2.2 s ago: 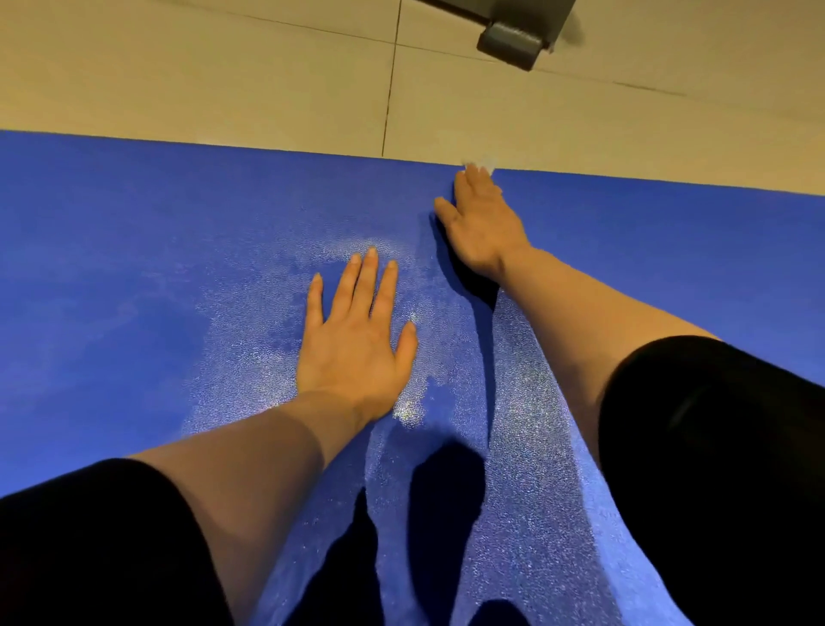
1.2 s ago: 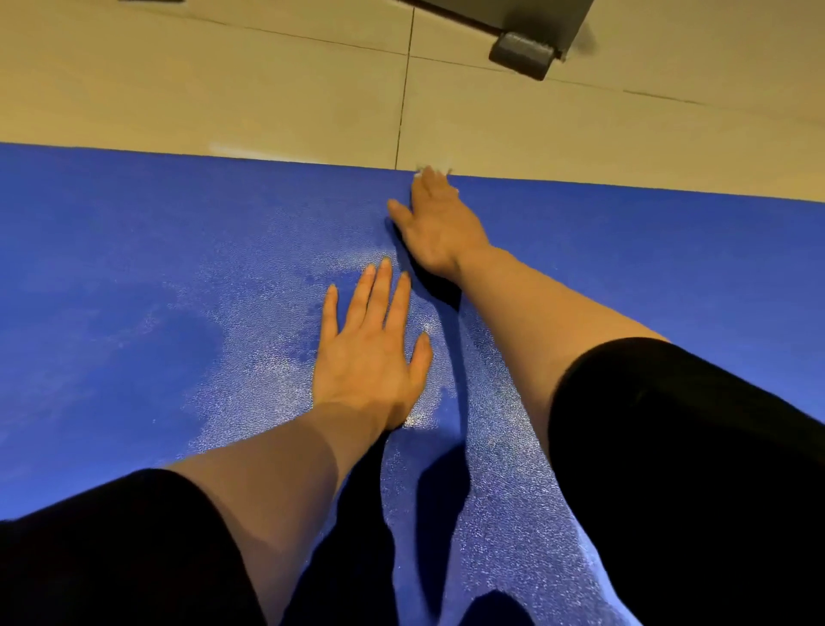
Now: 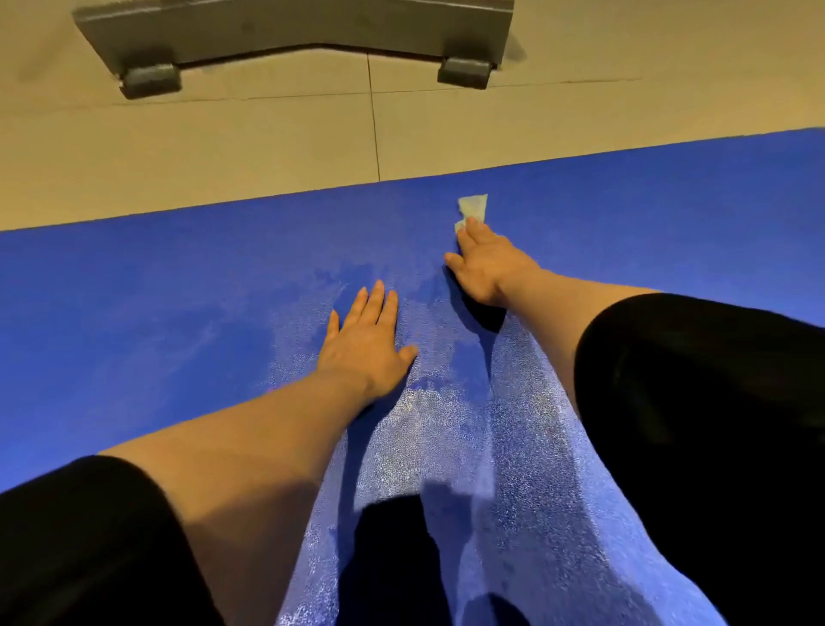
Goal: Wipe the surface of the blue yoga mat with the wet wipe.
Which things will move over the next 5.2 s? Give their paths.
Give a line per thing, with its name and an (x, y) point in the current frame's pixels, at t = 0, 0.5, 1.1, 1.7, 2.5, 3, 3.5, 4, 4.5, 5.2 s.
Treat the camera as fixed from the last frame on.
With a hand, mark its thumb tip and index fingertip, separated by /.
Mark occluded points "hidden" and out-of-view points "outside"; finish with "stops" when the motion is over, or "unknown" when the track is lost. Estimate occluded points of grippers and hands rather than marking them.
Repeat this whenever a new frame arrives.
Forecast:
white wet wipe: (472, 214) (483, 245) (487, 293) (457, 354) (522, 396) (504, 432) (507, 492) (503, 564) (532, 605) outside
left hand: (414, 340)/(390, 283) (410, 363)/(383, 304) (414, 388)/(388, 324) (425, 446)/(402, 375) (424, 529)/(403, 446) (416, 534)/(402, 456) (442, 621)/(427, 528) outside/(436, 602) outside outside
right hand: (447, 248)/(465, 220) (456, 288)/(473, 250) (455, 341)/(470, 300) (440, 416)/(440, 361) (524, 458)/(507, 400) (518, 501)/(496, 441) (512, 571)/(496, 498) outside/(493, 564) outside/(524, 609) outside

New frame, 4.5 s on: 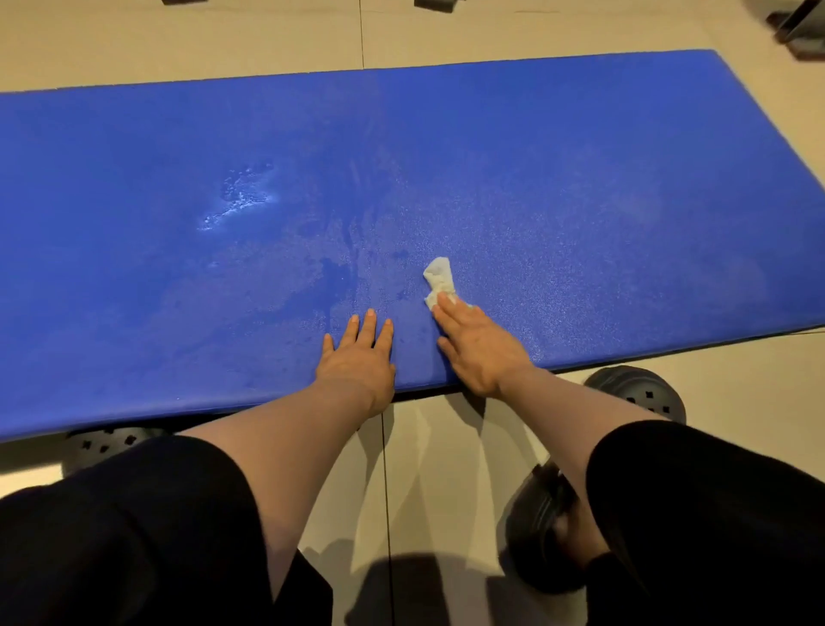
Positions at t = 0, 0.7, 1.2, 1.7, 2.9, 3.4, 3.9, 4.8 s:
white wet wipe: (441, 284) (478, 325) (469, 349) (402, 362) (397, 292) (397, 263) (398, 241) (395, 206)
left hand: (389, 360)/(384, 314) (391, 367)/(388, 319) (392, 366)/(390, 317) (369, 382)/(373, 326) (367, 384)/(369, 326) (363, 339)/(350, 289) (360, 284)/(354, 247) (356, 242)/(350, 231)
right hand: (440, 334)/(438, 295) (455, 369)/(467, 333) (435, 395)/(452, 365) (383, 424)/(396, 391) (379, 324)/(388, 296) (381, 293)/(385, 272) (381, 267)/(389, 249) (377, 247)/(387, 228)

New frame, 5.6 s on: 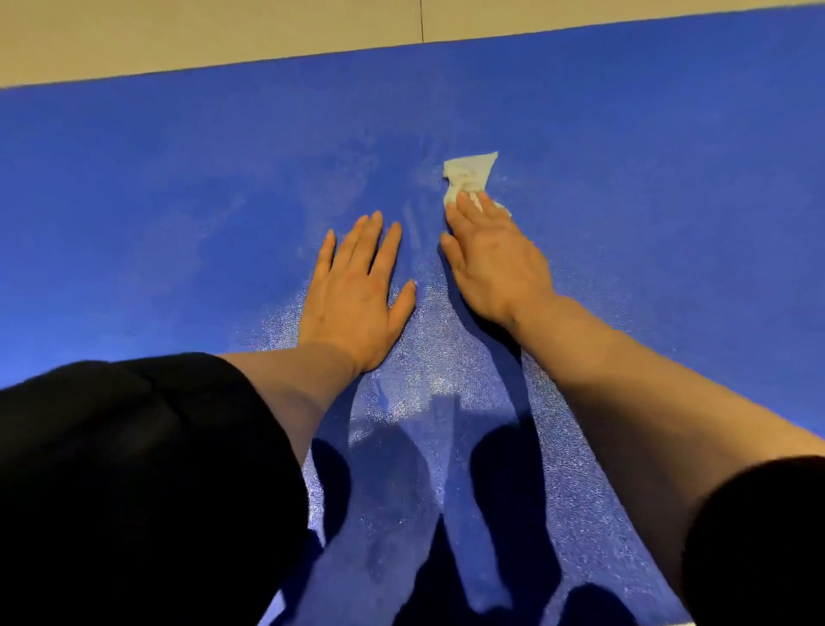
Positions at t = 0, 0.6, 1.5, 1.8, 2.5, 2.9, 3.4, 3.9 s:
white wet wipe: (469, 183) (453, 130) (438, 64) (413, 75) (410, 30) (420, 33) (426, 51) (409, 66)
left hand: (412, 279)/(390, 223) (408, 276)/(388, 224) (393, 261)/(365, 219) (388, 259)/(363, 216) (393, 257)/(365, 224) (391, 254)/(365, 221) (392, 263)/(366, 222) (392, 263)/(364, 223)
right hand: (445, 233)/(450, 196) (415, 179)/(434, 143) (416, 114)/(423, 81) (405, 125)/(401, 91) (391, 66)/(396, 49) (407, 71)/(419, 33) (391, 101)/(413, 75) (370, 116)/(393, 87)

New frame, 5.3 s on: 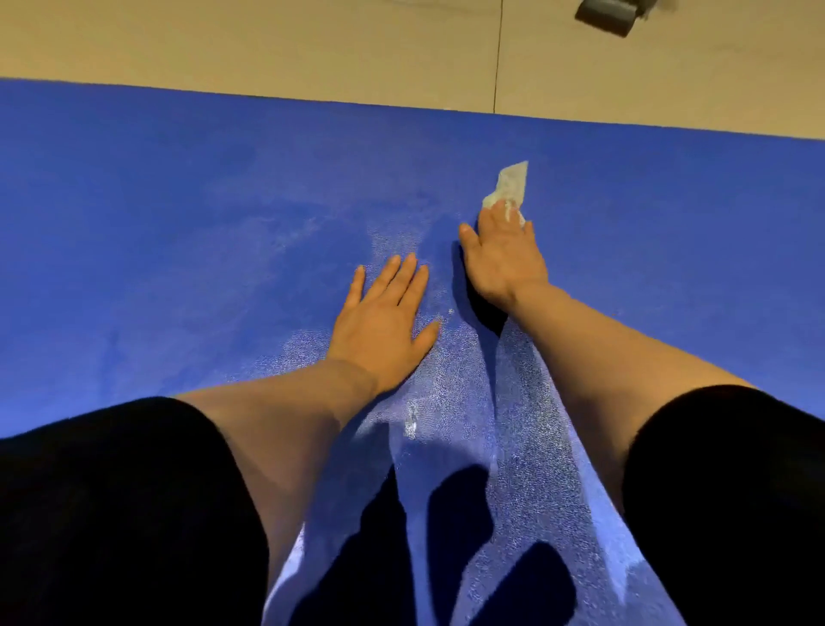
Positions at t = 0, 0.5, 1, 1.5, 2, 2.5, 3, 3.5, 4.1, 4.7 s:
white wet wipe: (508, 192) (454, 215) (439, 256) (411, 309) (419, 332) (437, 367) (441, 396) (445, 439) (446, 497) (489, 584)
left hand: (435, 317)/(422, 258) (408, 342)/(403, 283) (404, 367)/(400, 310) (407, 412)/(398, 355) (410, 438)/(394, 373) (411, 437)/(393, 374) (398, 456)/(389, 394) (396, 474)/(388, 412) (391, 592)/(385, 508) outside/(366, 578)
right hand: (465, 229)/(483, 211) (424, 256)/(433, 240) (424, 310)/(425, 272) (406, 364)/(400, 322) (406, 393)/(402, 346) (422, 429)/(423, 377) (411, 458)/(424, 404) (415, 508)/(427, 450) (443, 566)/(437, 501) outside/(480, 588)

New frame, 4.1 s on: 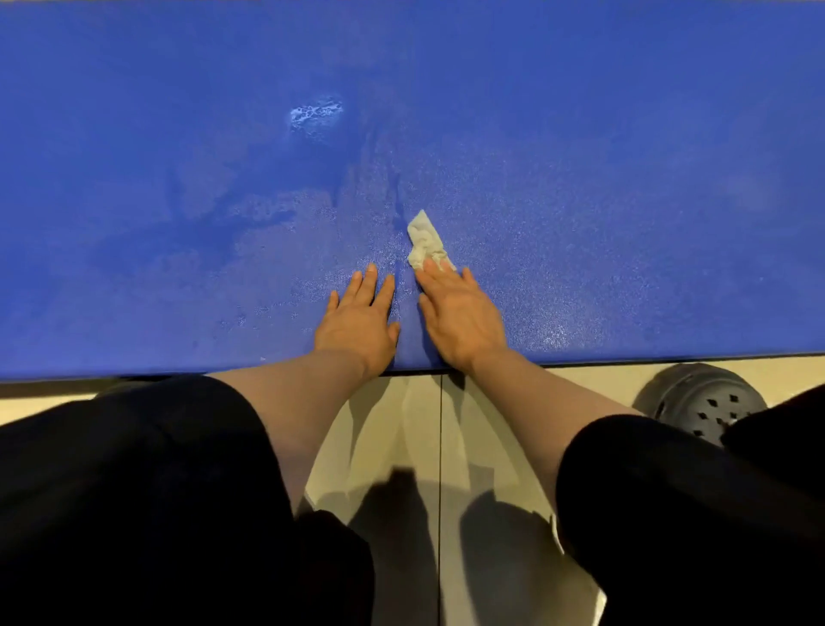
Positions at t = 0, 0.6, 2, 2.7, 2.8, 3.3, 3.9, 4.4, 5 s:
white wet wipe: (427, 245) (459, 291) (453, 309) (412, 330) (405, 328) (395, 313) (398, 259) (403, 226) (420, 195)
left hand: (394, 315)/(385, 268) (373, 372)/(376, 306) (395, 369)/(383, 305) (361, 356)/(349, 308) (362, 355)/(350, 307) (361, 355)/(350, 307) (357, 312)/(348, 278) (356, 289)/(359, 255) (353, 284)/(354, 271)
right hand: (428, 289)/(421, 257) (453, 339)/(455, 303) (426, 361)/(440, 318) (397, 393)/(410, 352) (379, 395)/(396, 351) (368, 365)/(384, 327) (378, 301)/(391, 266) (390, 264)/(397, 236) (404, 223)/(418, 218)

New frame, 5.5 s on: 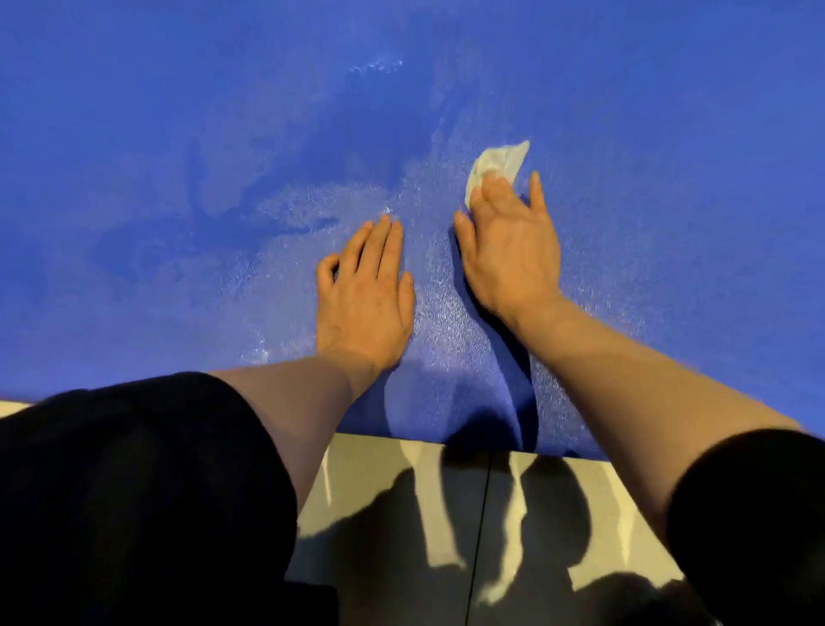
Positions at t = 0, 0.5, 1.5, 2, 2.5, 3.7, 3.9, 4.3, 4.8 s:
white wet wipe: (494, 169) (487, 148) (451, 174) (447, 113) (493, 44) outside outside outside outside
left hand: (402, 270)/(389, 225) (404, 267)/(391, 222) (409, 269)/(395, 230) (400, 166)/(409, 156) (411, 121)/(416, 77) (424, 108)/(417, 89) (421, 112)/(418, 90) (421, 65)/(410, 28) (456, 57)/outside
right hand: (466, 211)/(484, 196) (460, 194)/(473, 186) (418, 253)/(436, 199) (430, 187)/(439, 128) (471, 106)/(475, 68) (435, 51)/(439, 14) (484, 26)/outside (510, 7)/outside outside

